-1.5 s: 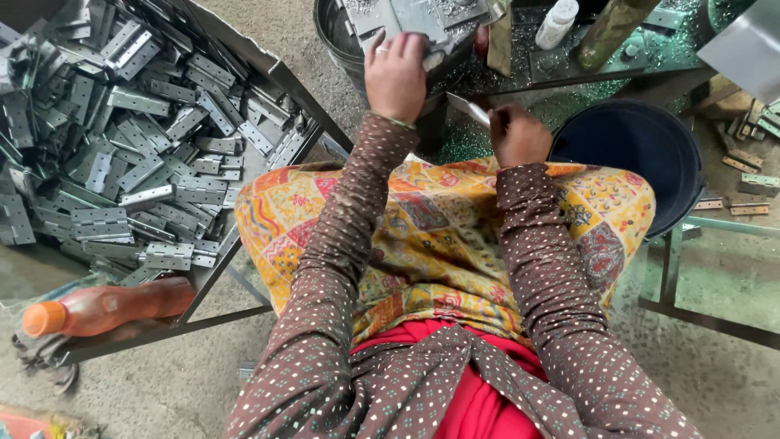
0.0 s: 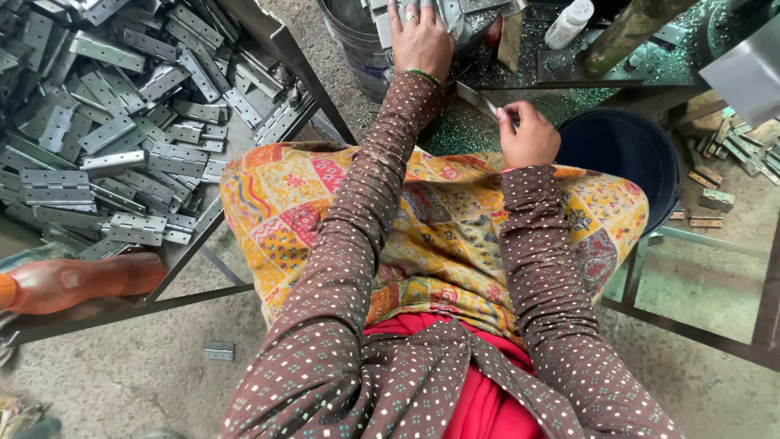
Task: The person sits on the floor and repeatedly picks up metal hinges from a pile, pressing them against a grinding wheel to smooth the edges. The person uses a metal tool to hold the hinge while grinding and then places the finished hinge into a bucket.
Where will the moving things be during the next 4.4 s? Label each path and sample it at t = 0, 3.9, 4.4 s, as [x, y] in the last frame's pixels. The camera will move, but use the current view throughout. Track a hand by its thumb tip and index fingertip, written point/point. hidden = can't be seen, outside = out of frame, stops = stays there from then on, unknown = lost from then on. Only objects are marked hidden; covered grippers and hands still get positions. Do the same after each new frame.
bent metal lever handle: [472, 96] [455, 112] [456, 91]
right hand: [499, 109]/[508, 112] [492, 155]/[501, 147] [488, 119]/[503, 112]

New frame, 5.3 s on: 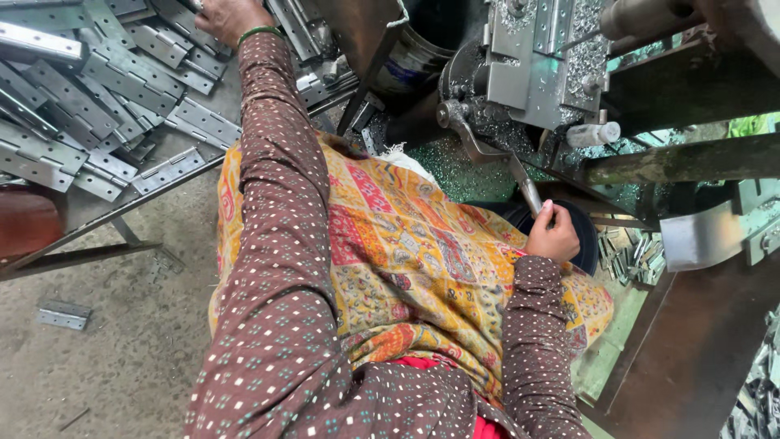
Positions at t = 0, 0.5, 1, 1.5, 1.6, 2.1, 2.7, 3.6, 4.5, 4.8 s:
bent metal lever handle: [512, 165] [510, 165] [506, 169] [508, 171] [510, 172] [515, 178] [519, 174] [510, 185] [501, 187] [499, 184]
steel hinge: hidden hidden outside [413, 52] [458, 81] [529, 104] [525, 83] hidden hidden hidden
left hand: outside outside outside [372, 66]/[367, 47] [424, 82]/[421, 66] [506, 141]/[505, 108] [521, 103]/[527, 84] [533, 98]/[531, 92] [524, 86]/[525, 80] [535, 93]/[536, 82]
right hand: [548, 201]/[549, 208] [548, 202]/[548, 209] [542, 206]/[541, 213] [539, 203]/[538, 210] [540, 203]/[539, 211] [541, 203]/[540, 210] [529, 208]/[544, 211] [496, 239]/[528, 221] [498, 245]/[519, 223] [499, 240]/[518, 217]

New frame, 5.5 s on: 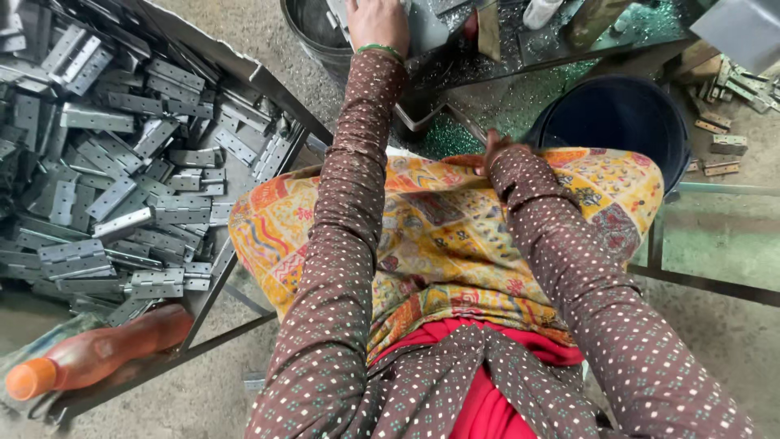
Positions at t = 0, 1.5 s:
bent metal lever handle: [456, 113] [456, 93]
left hand: [397, 11]/[397, 3] [424, 57]/[403, 32]
right hand: [479, 171]/[496, 138] [489, 102]/[497, 103]

